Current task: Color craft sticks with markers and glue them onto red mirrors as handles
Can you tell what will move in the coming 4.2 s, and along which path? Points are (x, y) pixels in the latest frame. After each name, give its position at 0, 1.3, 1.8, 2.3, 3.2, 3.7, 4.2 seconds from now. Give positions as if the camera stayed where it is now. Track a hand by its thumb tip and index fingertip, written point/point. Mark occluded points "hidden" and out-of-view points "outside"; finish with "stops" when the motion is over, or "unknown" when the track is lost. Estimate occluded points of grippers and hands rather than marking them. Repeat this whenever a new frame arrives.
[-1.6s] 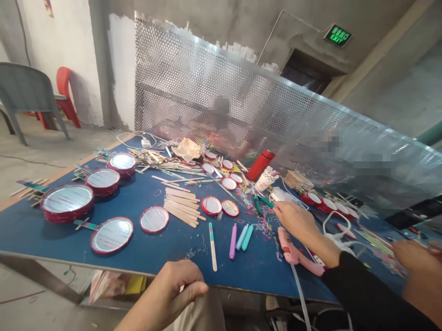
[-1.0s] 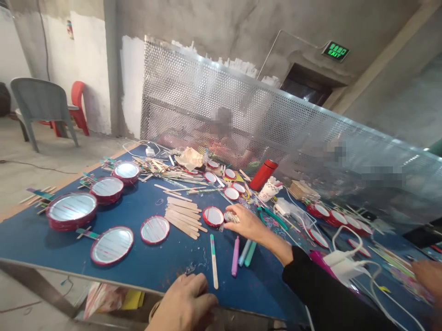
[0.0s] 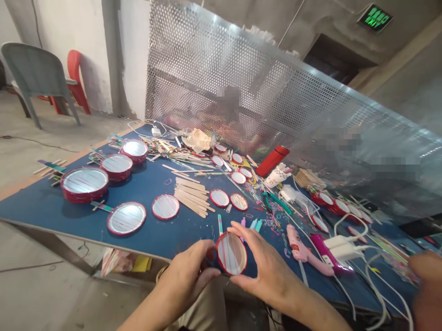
round red-rimmed mirror: (231, 254) (225, 248) (224, 246) (225, 247) (225, 250) stops
left hand: (212, 265)/(218, 255) (219, 257)/(220, 266) (220, 253)/(221, 261) (220, 254)/(221, 264) (208, 259)/(215, 272) (221, 248)/(214, 260) (217, 248)/(213, 251)
right hand: (240, 269)/(231, 224) (235, 264)/(224, 221) (236, 260)/(224, 219) (238, 264)/(222, 222) (235, 262)/(219, 224) (228, 268)/(218, 225) (229, 260)/(223, 217)

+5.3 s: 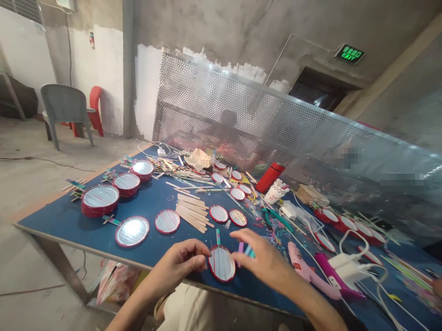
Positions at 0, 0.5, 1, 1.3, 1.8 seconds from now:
left hand: (212, 253)/(209, 259) (208, 256)/(195, 280) (211, 253)/(200, 268) (214, 255)/(209, 257) (212, 253)/(203, 262)
right hand: (235, 252)/(228, 237) (245, 218)/(249, 219) (238, 215)/(242, 214) (218, 255)/(216, 257) (316, 272)/(303, 259)

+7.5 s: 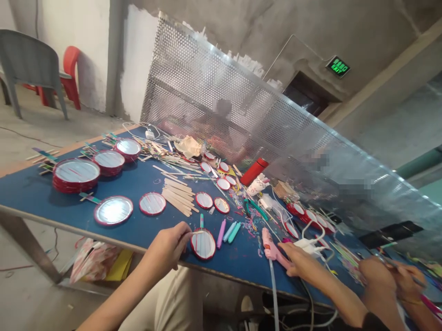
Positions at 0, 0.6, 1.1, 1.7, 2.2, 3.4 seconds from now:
round red-rimmed mirror: (203, 245) (203, 245) (203, 245) (202, 268) (203, 268) (200, 272)
teal-colored craft stick: (202, 222) (202, 222) (201, 222) (195, 237) stops
right hand: (288, 258)/(279, 249) (210, 248)/(211, 231) (200, 253)/(205, 220) (205, 281)/(208, 238) (206, 276)/(206, 239) (205, 281)/(203, 241)

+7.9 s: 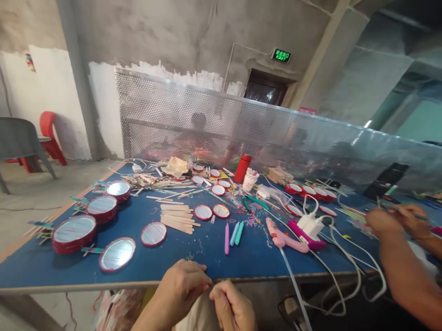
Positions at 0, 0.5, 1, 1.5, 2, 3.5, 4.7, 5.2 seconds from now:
plain wooden craft stick: hidden hidden (184, 233) (188, 249) (196, 262) stops
purple marker: (227, 238) (227, 238) (227, 238) (227, 238) (227, 238) (228, 241) (223, 257) (221, 256)
left hand: (209, 283)/(212, 292) (213, 294)/(210, 304) (198, 276)/(198, 303) (191, 249)/(187, 262) (199, 263)/(195, 270) (198, 256)/(197, 267) (198, 258)/(195, 272) (198, 259)/(195, 273)

